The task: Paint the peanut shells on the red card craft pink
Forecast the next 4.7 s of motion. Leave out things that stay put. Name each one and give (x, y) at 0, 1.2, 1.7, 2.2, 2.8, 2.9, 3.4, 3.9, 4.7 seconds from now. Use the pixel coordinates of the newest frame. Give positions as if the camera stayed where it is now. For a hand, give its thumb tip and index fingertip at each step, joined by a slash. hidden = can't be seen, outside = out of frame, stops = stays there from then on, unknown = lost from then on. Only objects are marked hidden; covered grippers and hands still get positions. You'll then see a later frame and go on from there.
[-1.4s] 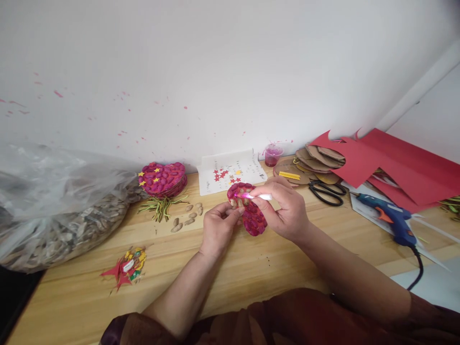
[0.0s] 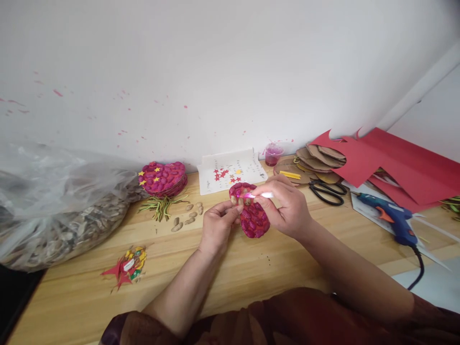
white paintbrush with pink tip: (257, 196) (257, 192) (260, 188) (260, 187) (258, 189) (259, 188) (263, 187) stops
left hand: (247, 206)/(240, 206) (247, 206)/(240, 206) (247, 206)/(238, 207) (245, 204)/(237, 204) (249, 210)/(244, 214) stops
right hand: (259, 196)/(254, 198) (261, 191)/(257, 193) (264, 187)/(260, 188) stops

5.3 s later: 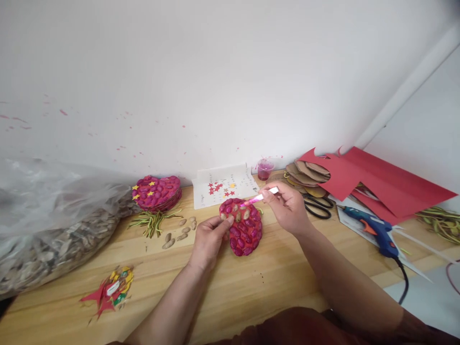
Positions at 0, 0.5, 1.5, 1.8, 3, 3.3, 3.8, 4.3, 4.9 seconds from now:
white paintbrush with pink tip: (260, 196) (273, 157) (273, 157) (271, 177) (253, 207) (258, 206) stops
left hand: (238, 217)/(230, 229) (239, 216)/(232, 229) (238, 218)/(233, 224) (236, 216)/(232, 225) (238, 219)/(235, 224) (239, 219)/(234, 224) (239, 220)/(236, 222) stops
right hand: (264, 191)/(262, 194) (273, 153)/(273, 157) (274, 153)/(275, 156) (276, 168)/(273, 173) (256, 208)/(252, 209) (259, 206)/(254, 207) (258, 209)/(254, 209) stops

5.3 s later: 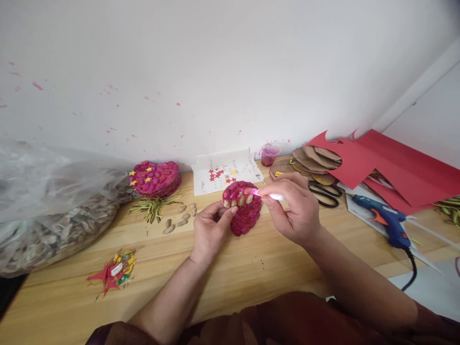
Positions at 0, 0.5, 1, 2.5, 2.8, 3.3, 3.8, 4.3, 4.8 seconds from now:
white paintbrush with pink tip: (264, 195) (264, 193) (269, 188) (270, 188) (270, 188) (270, 188) (266, 191) (262, 195) (262, 193)
right hand: (264, 196)/(260, 197) (268, 192)/(264, 193) (272, 190)/(267, 189) (272, 189)/(267, 188) (273, 188)/(269, 188) (272, 189)/(268, 188) (267, 193)/(263, 191) (264, 196)/(259, 195) (266, 192)/(261, 193)

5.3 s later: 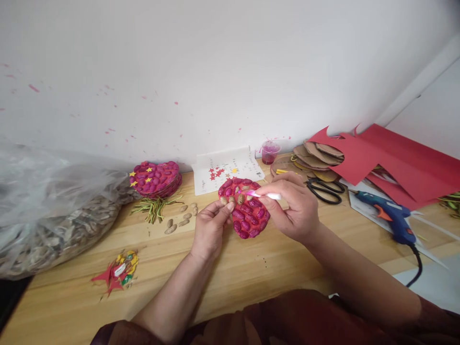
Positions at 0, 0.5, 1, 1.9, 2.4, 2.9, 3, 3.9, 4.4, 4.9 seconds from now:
white paintbrush with pink tip: (261, 195) (259, 195) (258, 193) (270, 184) (268, 186) (268, 187) (263, 190) (266, 186) (267, 187) (262, 189)
right hand: (260, 196)/(257, 195) (260, 198)/(254, 196) (261, 194)/(257, 194) (272, 184)/(267, 186) (272, 184)/(268, 187) (270, 187)/(266, 188) (268, 188)/(264, 190) (270, 184)/(267, 186) (269, 185)/(265, 187) (266, 189)/(261, 189)

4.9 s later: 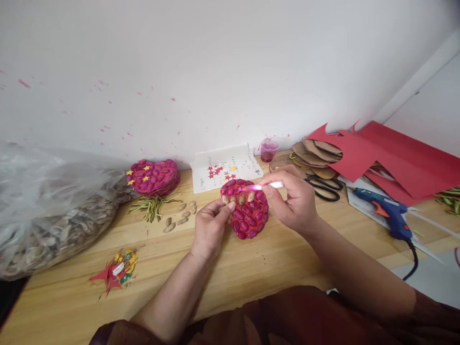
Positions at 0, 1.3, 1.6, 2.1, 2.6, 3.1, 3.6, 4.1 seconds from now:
white paintbrush with pink tip: (262, 187) (264, 189) (263, 189) (261, 192) (267, 183) (268, 184) (271, 180) (275, 170)
right hand: (265, 186)/(261, 187) (263, 191)/(259, 191) (263, 191)/(259, 190) (263, 191)/(258, 192) (270, 182)/(266, 183) (271, 181)/(267, 182) (274, 179)/(269, 179) (283, 164)/(279, 164)

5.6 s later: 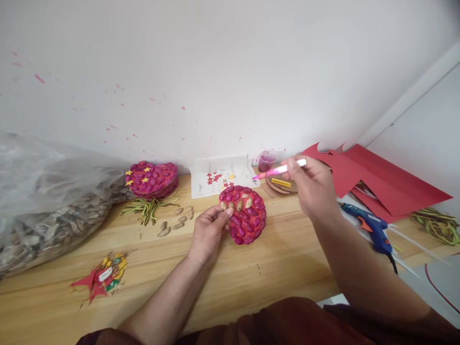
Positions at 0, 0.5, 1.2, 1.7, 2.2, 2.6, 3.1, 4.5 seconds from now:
white paintbrush with pink tip: (280, 170) (266, 195) (263, 199) (266, 196) (268, 193) (263, 199) (268, 195) (261, 197)
right hand: (287, 160)/(282, 167) (271, 194)/(267, 193) (264, 199)/(260, 198) (268, 196)/(264, 196) (273, 192)/(269, 191) (267, 198)/(263, 197) (273, 194)/(268, 193) (265, 197)/(261, 198)

